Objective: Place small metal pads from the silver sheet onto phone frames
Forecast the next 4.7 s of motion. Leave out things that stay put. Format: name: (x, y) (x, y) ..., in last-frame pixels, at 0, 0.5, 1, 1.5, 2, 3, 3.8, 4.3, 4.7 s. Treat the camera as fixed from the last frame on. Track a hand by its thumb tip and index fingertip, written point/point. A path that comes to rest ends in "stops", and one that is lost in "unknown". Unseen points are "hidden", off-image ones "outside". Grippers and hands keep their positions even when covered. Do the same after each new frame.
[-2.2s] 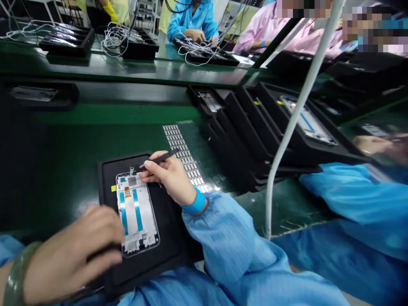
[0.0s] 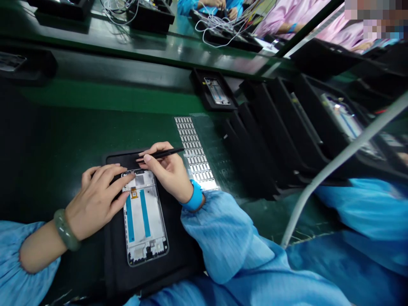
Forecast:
black tweezers: (162, 154) (157, 161) (152, 165) (151, 163) (157, 159) (153, 161) (150, 157) (148, 162) (152, 158)
left hand: (127, 192)/(134, 176) (126, 191)/(134, 176) (126, 191)/(133, 175) (127, 190)/(133, 175) (126, 200)/(134, 176) (126, 199)/(134, 175) (128, 199)/(134, 175) stops
right hand: (145, 156)/(149, 153) (141, 167)/(142, 163) (140, 169)/(138, 166) (140, 168)/(137, 164) (142, 165)/(144, 162) (139, 167)/(140, 162) (137, 162)/(140, 159) (137, 166)/(136, 165) (139, 164)/(140, 162)

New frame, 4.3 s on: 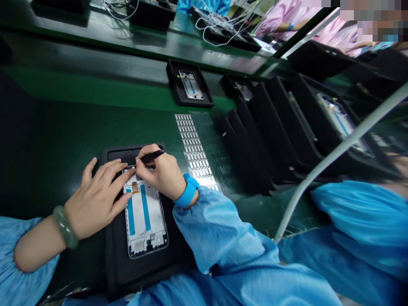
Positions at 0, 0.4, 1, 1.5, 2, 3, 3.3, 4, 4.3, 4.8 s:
black tweezers: (149, 157) (153, 153) (255, 158) (289, 203) (255, 201) (260, 187) (251, 185) (235, 178) (199, 183) (168, 181)
black tray with phone frame: (148, 216) (148, 216) (153, 224) (131, 114) (67, 60) stops
black tray with phone frame: (190, 84) (190, 84) (190, 84) (190, 84) (190, 84) (190, 84) (178, 80) (144, 191) (147, 217) (147, 217)
small metal pad: hidden hidden hidden hidden hidden (221, 187) (208, 184) (195, 181) (161, 204) (135, 197)
left hand: (128, 193)/(134, 171) (131, 194)/(135, 170) (172, 200)/(159, 180) (147, 132)/(144, 122) unknown
right hand: (138, 161)/(138, 160) (140, 158)/(141, 157) (220, 147)/(222, 146) (269, 192)/(270, 192) (239, 194)/(241, 196) (252, 180)/(243, 174) (245, 179)/(238, 173) (226, 175)/(220, 169) (185, 180)/(184, 179) (146, 187)/(151, 180)

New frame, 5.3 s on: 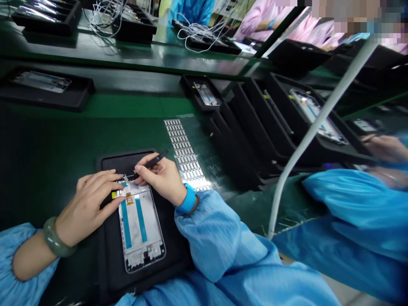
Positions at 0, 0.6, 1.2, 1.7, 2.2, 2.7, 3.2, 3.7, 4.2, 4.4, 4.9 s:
black tweezers: (149, 165) (151, 169) (151, 170) (151, 170) (155, 159) (147, 162) (146, 165) (142, 173) (148, 163) (146, 164) (134, 179)
right hand: (134, 167)/(139, 166) (135, 170)/(141, 173) (135, 172)/(140, 175) (134, 172)/(139, 175) (137, 163)/(139, 156) (132, 168)/(133, 158) (131, 170)/(131, 166) (130, 177)/(128, 173) (134, 170)/(133, 159) (134, 172)/(131, 160) (128, 176)/(122, 172)

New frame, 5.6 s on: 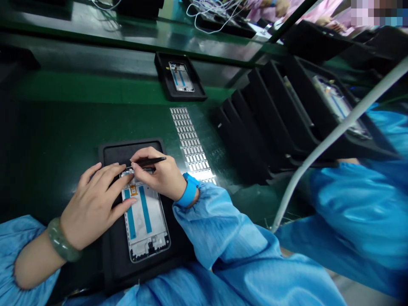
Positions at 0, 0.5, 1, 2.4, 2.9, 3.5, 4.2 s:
black tweezers: (149, 162) (152, 162) (150, 166) (157, 157) (148, 158) (151, 158) (154, 155)

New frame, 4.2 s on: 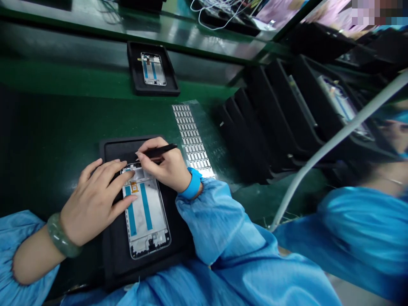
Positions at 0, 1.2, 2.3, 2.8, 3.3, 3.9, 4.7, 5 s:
black tweezers: (156, 152) (142, 159) (233, 150) (264, 169) (241, 171) (240, 164) (245, 183) (241, 183)
black tray with phone frame: (147, 210) (147, 210) (151, 215) (123, 163) (84, 48) (61, 60) stops
black tray with phone frame: (153, 70) (153, 70) (153, 70) (153, 70) (153, 70) (130, 54) (155, 209) (160, 203)
left hand: (133, 194)/(133, 172) (133, 195)/(132, 173) (189, 204)/(162, 189) (142, 134)/(125, 137) (97, 81)/(90, 72) (121, 93)/(118, 82) (153, 272)/(154, 272) (203, 230)/(210, 207)
right hand: (139, 156)/(138, 154) (132, 161)/(128, 159) (201, 149)/(203, 147) (230, 162)/(234, 158) (216, 166)/(220, 163) (219, 160)/(220, 154) (233, 179)/(232, 177) (229, 180)/(228, 176)

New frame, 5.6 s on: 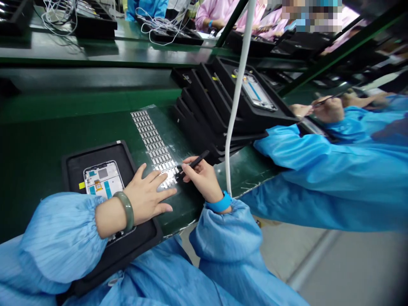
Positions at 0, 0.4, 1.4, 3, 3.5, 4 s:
black tweezers: (193, 164) (193, 164) (198, 166) (194, 164) (145, 138) hidden
small metal pad: hidden hidden hidden (177, 173) (130, 148) (92, 180)
left hand: (172, 207)/(177, 191) (173, 206)/(177, 191) (176, 184)/(177, 174) (179, 186)/(177, 171) (125, 155)/(129, 156) (93, 185)/(89, 193)
right hand: (181, 165)/(184, 162) (181, 165)/(184, 163) (186, 165)/(189, 163) (183, 162)/(187, 159) (143, 128)/(145, 130) unknown

